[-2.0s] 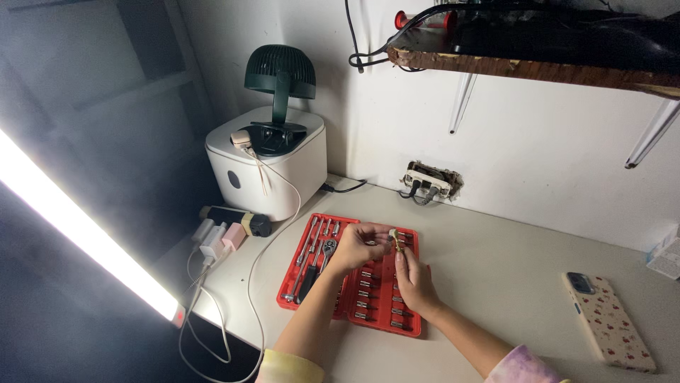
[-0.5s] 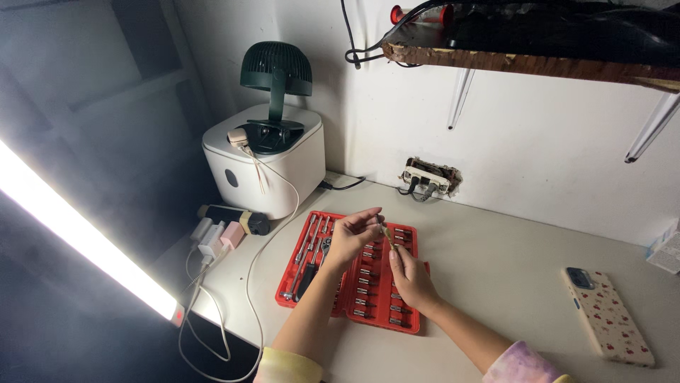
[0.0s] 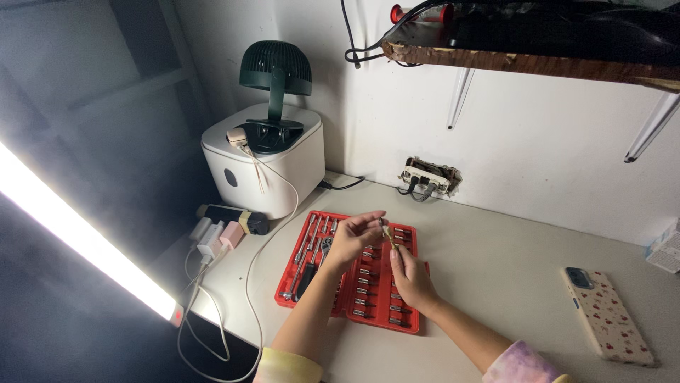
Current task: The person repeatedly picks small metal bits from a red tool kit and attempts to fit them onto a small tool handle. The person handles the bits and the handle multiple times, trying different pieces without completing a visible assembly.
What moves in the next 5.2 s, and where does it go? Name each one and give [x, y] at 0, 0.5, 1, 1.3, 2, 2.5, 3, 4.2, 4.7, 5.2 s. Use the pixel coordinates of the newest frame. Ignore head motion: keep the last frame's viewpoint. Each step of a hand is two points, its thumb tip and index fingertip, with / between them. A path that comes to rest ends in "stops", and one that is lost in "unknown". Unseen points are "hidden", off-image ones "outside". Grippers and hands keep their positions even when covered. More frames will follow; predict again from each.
left hand: [379, 229]/[383, 214] [378, 230]/[384, 214] [376, 226]/[380, 210] [381, 232]/[386, 215] [387, 242]/[393, 222] [378, 228]/[383, 211] [387, 243]/[395, 223] [390, 245]/[397, 225] [381, 228]/[386, 208] [380, 228]/[386, 208]

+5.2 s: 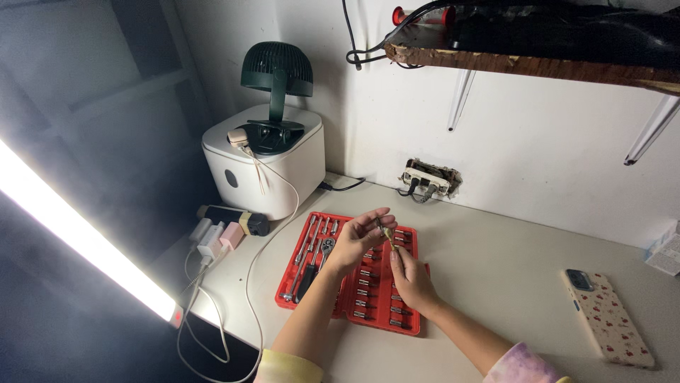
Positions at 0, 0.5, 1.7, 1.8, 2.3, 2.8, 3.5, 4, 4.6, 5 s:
left hand: [381, 230]/[387, 210] [381, 233]/[387, 211] [388, 240]/[399, 221] [386, 239]/[396, 220] [379, 230]/[387, 211] [385, 237]/[395, 219] [389, 239]/[398, 221] [379, 228]/[385, 212] stops

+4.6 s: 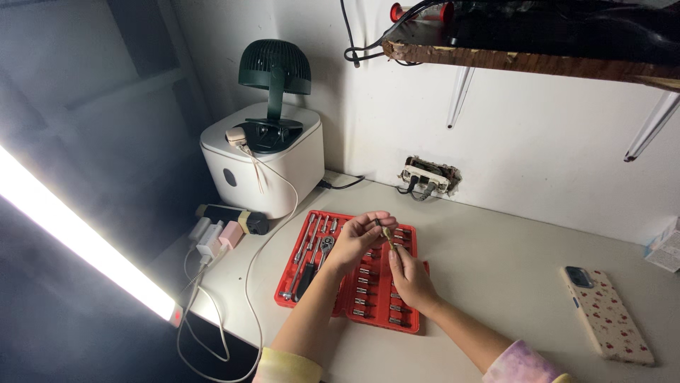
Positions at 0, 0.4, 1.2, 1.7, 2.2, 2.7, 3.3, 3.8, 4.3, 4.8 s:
left hand: [380, 227]/[388, 215] [379, 226]/[385, 211] [382, 231]/[388, 220] [388, 241]/[393, 223] [384, 232]/[386, 214] [385, 236]/[391, 221] [382, 232]/[386, 219] [382, 235]/[385, 215] stops

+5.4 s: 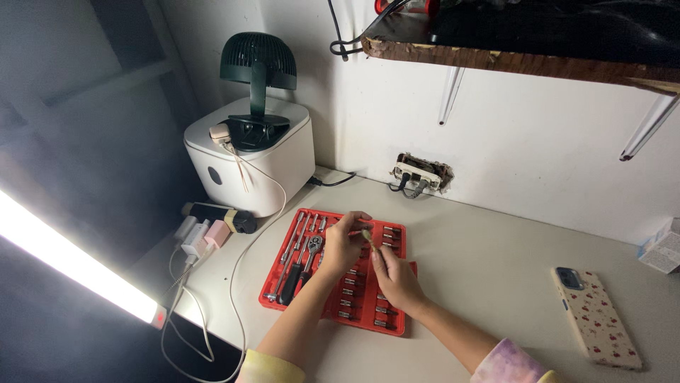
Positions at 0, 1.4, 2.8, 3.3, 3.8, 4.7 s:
left hand: [364, 235]/[367, 216] [366, 229]/[369, 215] [370, 233]/[374, 213] [377, 243]/[380, 220] [368, 233]/[368, 210] [360, 225]/[362, 214]

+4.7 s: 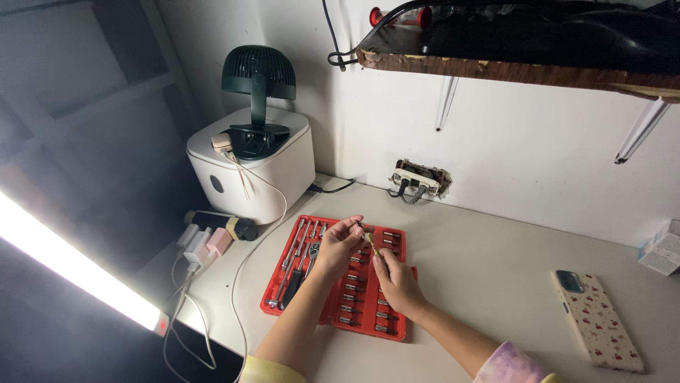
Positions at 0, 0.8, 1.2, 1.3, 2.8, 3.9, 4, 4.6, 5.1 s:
small metal bit socket: [360, 227] [361, 227] [370, 234] [371, 235] [368, 230] [371, 236] [371, 234] [370, 234] [374, 240]
left hand: [358, 230]/[360, 220] [357, 227]/[362, 218] [366, 235]/[375, 226] [368, 237]/[377, 228] [364, 234]/[370, 220] [369, 240]/[376, 225] [368, 239]/[374, 224] [367, 237]/[375, 224] [372, 245]/[379, 232]

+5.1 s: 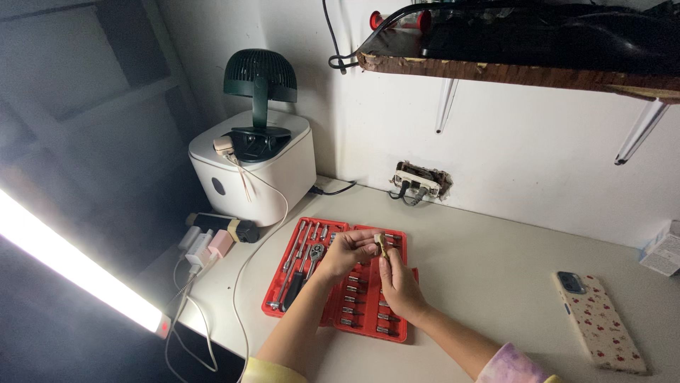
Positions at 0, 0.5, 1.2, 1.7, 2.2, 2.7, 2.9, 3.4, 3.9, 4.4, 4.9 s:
small metal bit socket: [376, 242] [370, 231] [374, 238] [376, 241] [368, 229] [368, 229] [371, 230] [374, 234] [375, 237] [368, 232] [366, 230]
left hand: [374, 247]/[381, 234] [366, 235]/[371, 220] [371, 240]/[380, 229] [375, 249]/[384, 230] [368, 235]/[373, 219] [365, 234]/[371, 219] [366, 234]/[373, 221] [372, 239]/[380, 224] [376, 245]/[381, 227] [369, 239]/[372, 221] [366, 236]/[370, 220]

